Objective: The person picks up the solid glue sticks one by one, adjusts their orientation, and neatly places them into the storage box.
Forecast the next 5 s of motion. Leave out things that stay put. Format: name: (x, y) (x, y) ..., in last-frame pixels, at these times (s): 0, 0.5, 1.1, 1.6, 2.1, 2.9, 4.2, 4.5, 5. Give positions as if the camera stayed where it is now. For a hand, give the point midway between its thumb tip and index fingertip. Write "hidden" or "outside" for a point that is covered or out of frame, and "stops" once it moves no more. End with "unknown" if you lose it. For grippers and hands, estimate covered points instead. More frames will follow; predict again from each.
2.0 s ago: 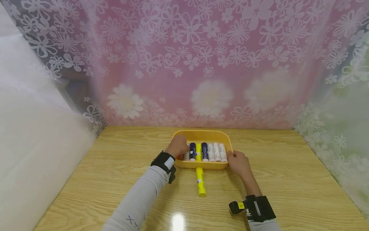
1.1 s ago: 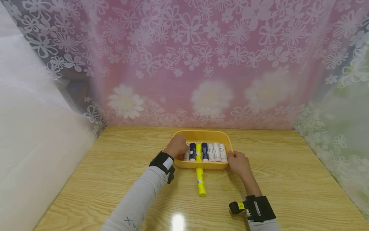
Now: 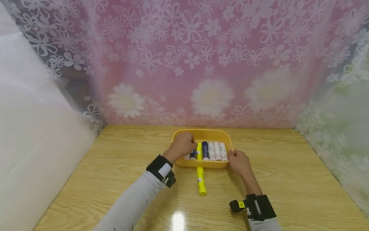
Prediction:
left hand: (196, 147) (196, 143) (196, 142) (196, 142) (197, 146) (200, 151) (203, 170) (203, 173) (203, 177)

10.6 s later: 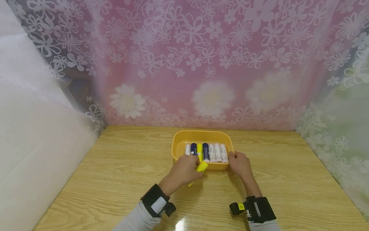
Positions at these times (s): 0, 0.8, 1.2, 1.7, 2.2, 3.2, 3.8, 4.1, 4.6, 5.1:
yellow glue stick: (197, 174) (193, 164) (191, 158) (188, 152) (185, 148) stops
left hand: (203, 171) (198, 162) (196, 155) (193, 147) (189, 144) (187, 143) (187, 143) (187, 143) (188, 145) (190, 146)

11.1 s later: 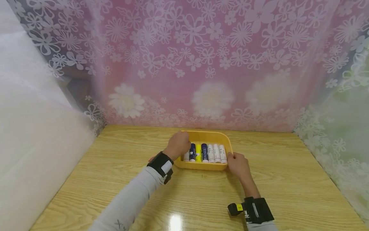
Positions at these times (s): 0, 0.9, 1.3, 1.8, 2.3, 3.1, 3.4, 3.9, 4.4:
left hand: (190, 144) (185, 136) (178, 139) (174, 142) (176, 149) stops

